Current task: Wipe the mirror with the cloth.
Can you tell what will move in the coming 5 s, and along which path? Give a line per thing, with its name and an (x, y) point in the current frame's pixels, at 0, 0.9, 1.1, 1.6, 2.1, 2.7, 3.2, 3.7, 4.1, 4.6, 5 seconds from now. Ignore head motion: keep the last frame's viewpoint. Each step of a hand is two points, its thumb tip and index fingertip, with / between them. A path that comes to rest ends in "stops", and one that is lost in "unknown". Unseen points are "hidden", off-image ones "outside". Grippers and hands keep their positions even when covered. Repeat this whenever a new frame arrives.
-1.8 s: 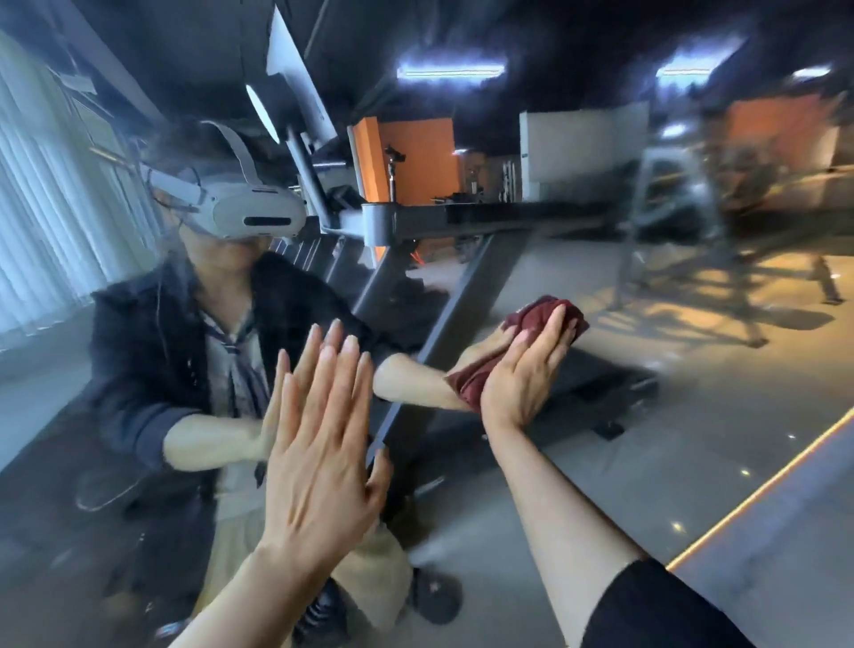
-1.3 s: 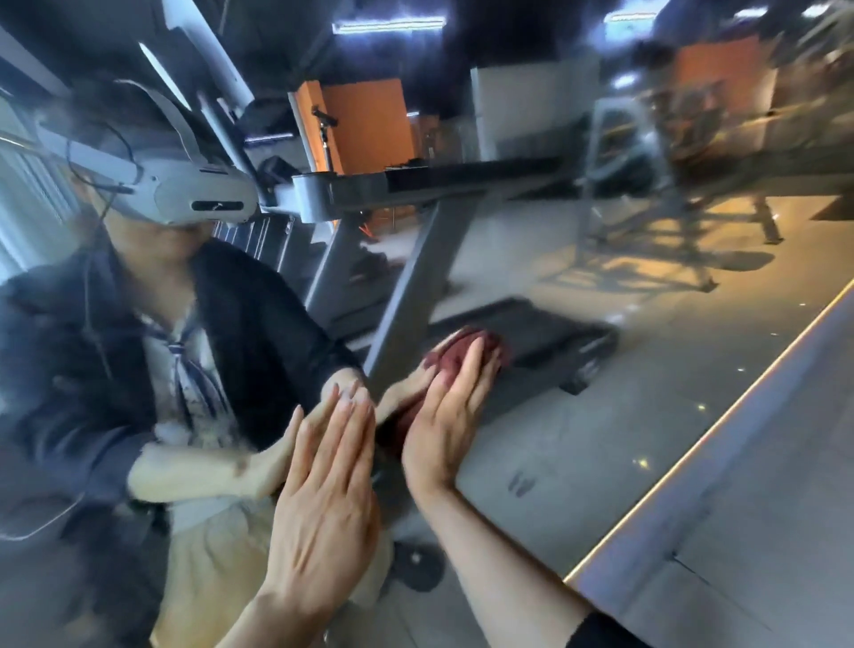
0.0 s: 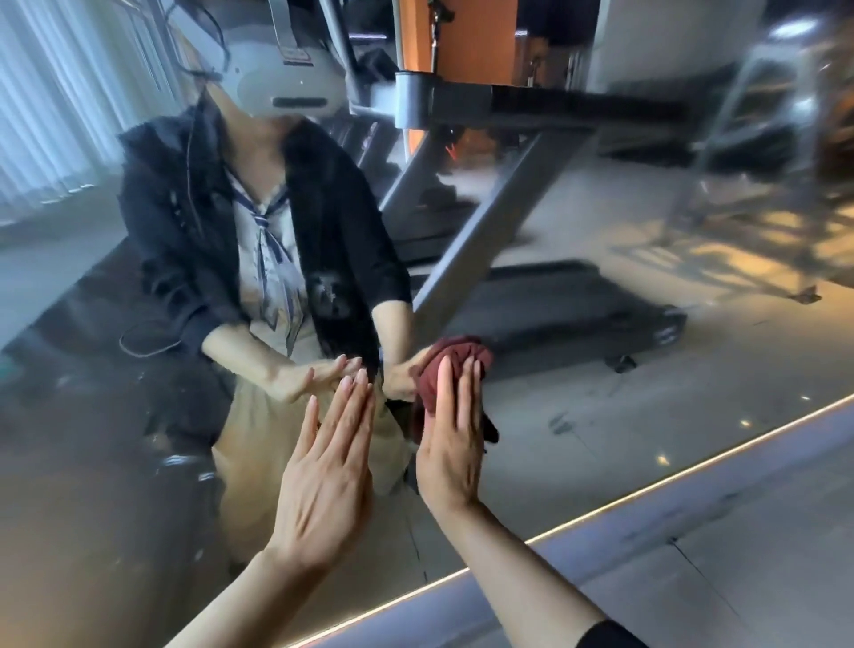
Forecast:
dark red cloth: (450, 374) (397, 416) (431, 371) (418, 409) (443, 359) (440, 425) (442, 420) (561, 330) (624, 310) (700, 309) (713, 311)
left hand: (355, 457)/(363, 382) (310, 471)/(308, 405) (314, 468)/(314, 402) (316, 473)/(314, 403) (322, 490)/(317, 405) (327, 493)/(318, 407) (343, 491)/(330, 406) (416, 403)/(427, 340) (535, 362)/(555, 312) (595, 330)/(627, 284) (628, 334)/(652, 299)
right hand: (432, 399)/(453, 356) (390, 437)/(404, 395) (421, 393)/(443, 353) (403, 431)/(421, 387) (462, 347)/(474, 324) (460, 426)/(457, 391) (449, 412)/(461, 382) (544, 352)/(558, 312) (601, 329)/(623, 290) (687, 312)/(715, 296) (702, 313)/(720, 296)

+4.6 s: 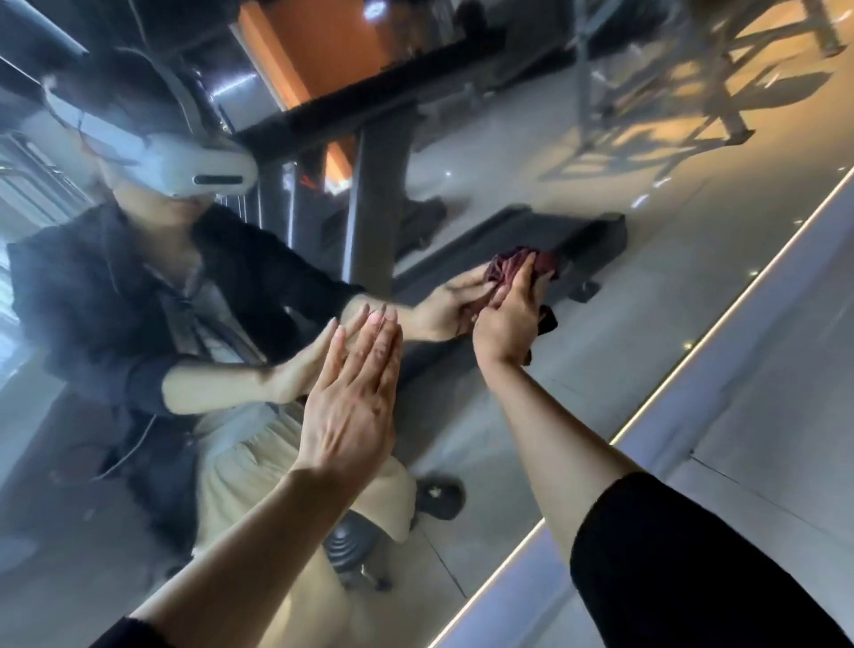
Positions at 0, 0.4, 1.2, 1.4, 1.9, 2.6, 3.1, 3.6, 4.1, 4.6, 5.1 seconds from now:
dark red cloth: (520, 281) (539, 273) (561, 269) (527, 259) (309, 337) (7, 608) outside outside outside outside (62, 617)
left hand: (376, 387)/(389, 320) (422, 368)/(433, 316) (446, 368)/(466, 306) (435, 371)/(443, 321) (196, 470)/(204, 413) outside outside outside outside outside outside
right hand: (506, 292)/(531, 259) (525, 284)/(542, 252) (551, 274)/(568, 246) (506, 271)/(523, 238) (282, 371)/(281, 324) outside outside outside outside outside (109, 618)/(14, 647)

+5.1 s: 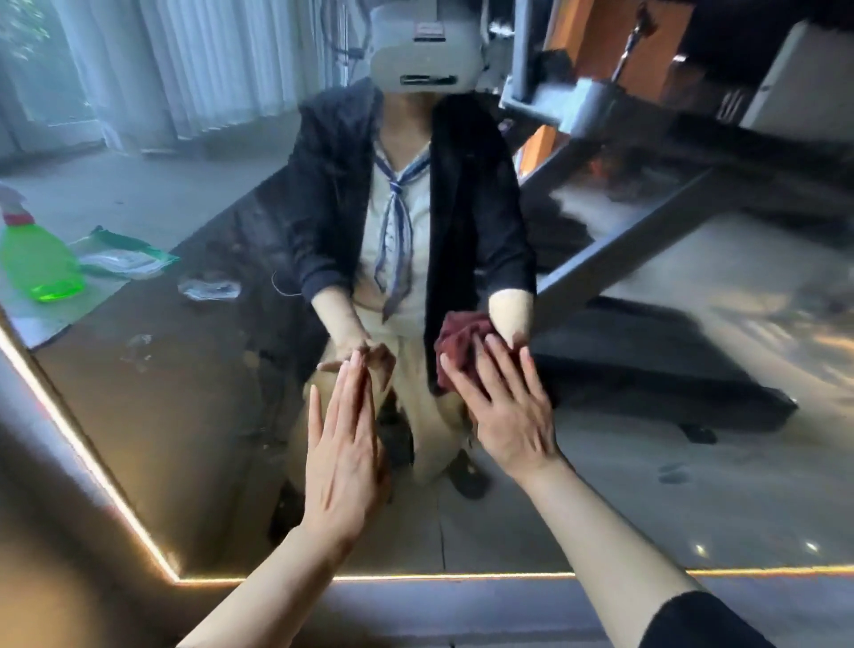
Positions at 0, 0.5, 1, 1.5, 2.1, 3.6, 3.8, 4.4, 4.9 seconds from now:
dark red cloth: (474, 351) (511, 375) (500, 448) (547, 459) (475, 365) (583, 367) (674, 309) (616, 81) outside
left hand: (378, 426)/(364, 357) (420, 436)/(416, 363) (429, 443)/(422, 399) (548, 448)/(552, 448) (362, 429)/(339, 375) (474, 401)/(476, 336) (457, 365)/(462, 299) (324, 281)/(312, 188) (332, 237)/(322, 149)
right hand: (484, 376)/(451, 345) (516, 397)/(504, 360) (508, 485)/(502, 427) (536, 478)/(559, 421) (462, 396)/(468, 363) (566, 384)/(607, 352) (668, 307)/(725, 287) (593, 121)/(622, 65) (566, 51)/outside

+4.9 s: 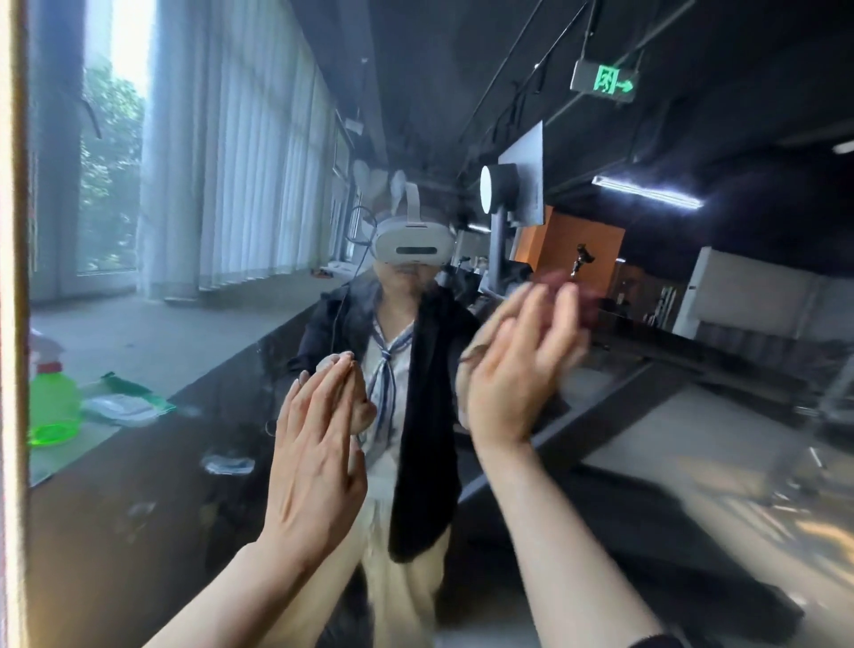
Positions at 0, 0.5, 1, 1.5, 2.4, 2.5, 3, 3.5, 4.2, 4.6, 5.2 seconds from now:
dark red cloth: (560, 297) (529, 238) (533, 182) (522, 105) (579, 45) (525, 3) outside outside outside outside outside
left hand: (346, 432)/(350, 367) (387, 342)/(385, 291) (364, 319)/(363, 247) (335, 261)/(319, 183) (329, 182)/(317, 101) (323, 163)/(305, 75) (248, 65)/outside outside outside outside outside
right hand: (522, 324)/(542, 293) (504, 266)/(517, 232) (506, 210)/(515, 169) (488, 141)/(509, 89) (536, 75)/(564, 17) (487, 56)/outside outside outside outside outside outside

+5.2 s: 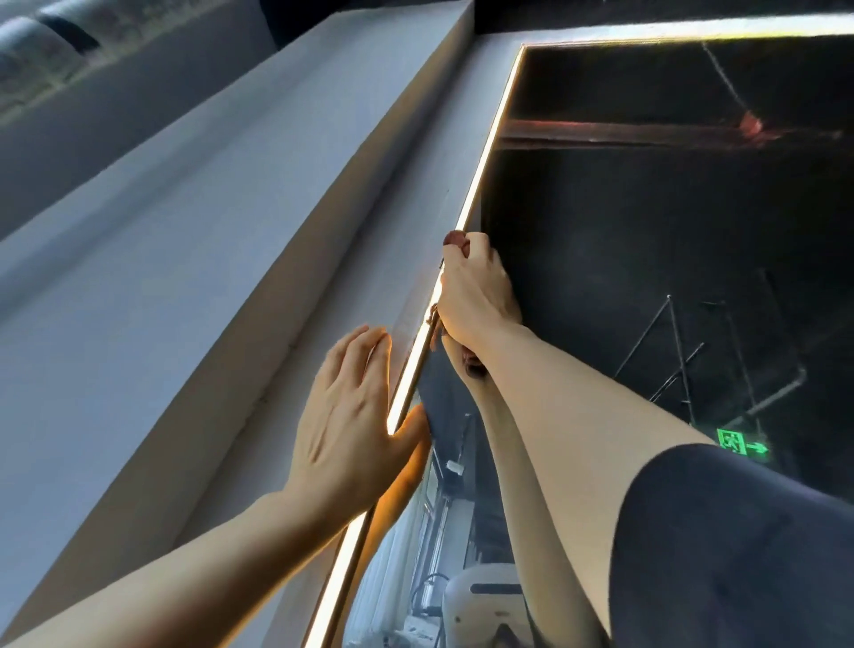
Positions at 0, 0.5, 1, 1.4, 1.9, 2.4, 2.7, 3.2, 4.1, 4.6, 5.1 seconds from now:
dark red cloth: (458, 247) (408, 531) (522, 472) (496, 391) (401, 430) (457, 523) (501, 572) (641, 462) outside outside outside
left hand: (424, 410)/(384, 350) outside/(321, 560) outside/(396, 620) (448, 532)/(422, 468) (404, 556)/(360, 485) outside/(350, 589) outside outside outside outside outside
right hand: (454, 268)/(453, 244) (439, 597)/(399, 553) (529, 525)/(517, 492) (504, 431)/(491, 385) (410, 498)/(390, 445) (497, 570)/(461, 520) (543, 647)/(497, 582) (678, 469)/(645, 428) outside outside outside

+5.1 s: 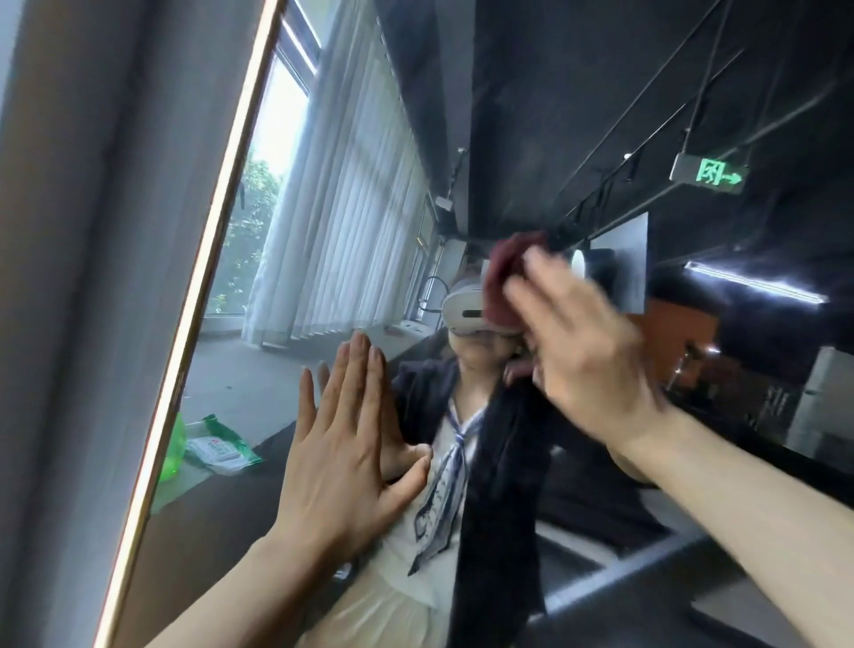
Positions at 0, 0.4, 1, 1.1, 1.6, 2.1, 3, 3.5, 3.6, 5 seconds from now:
dark red cloth: (514, 278) (518, 357) (476, 219) (546, 135) (257, 204) (261, 198) (293, 504) (338, 479) (330, 595) (328, 513)
left hand: (429, 446)/(371, 349) (416, 432)/(370, 342) (350, 332)/(307, 266) (350, 325)/(305, 257) (283, 386)/(233, 335) (247, 465)/(190, 408) (268, 557)/(240, 484) (276, 599)/(243, 510) (271, 618)/(245, 525) outside/(222, 578)
right hand: (548, 304)/(523, 275) (561, 381)/(530, 345) (500, 269)/(482, 215) (556, 178)/(556, 126) (286, 255)/(262, 205) (280, 252)/(260, 193) (322, 538)/(293, 508) (365, 509)/(337, 476) (356, 621)/(323, 591) (341, 538)/(320, 507)

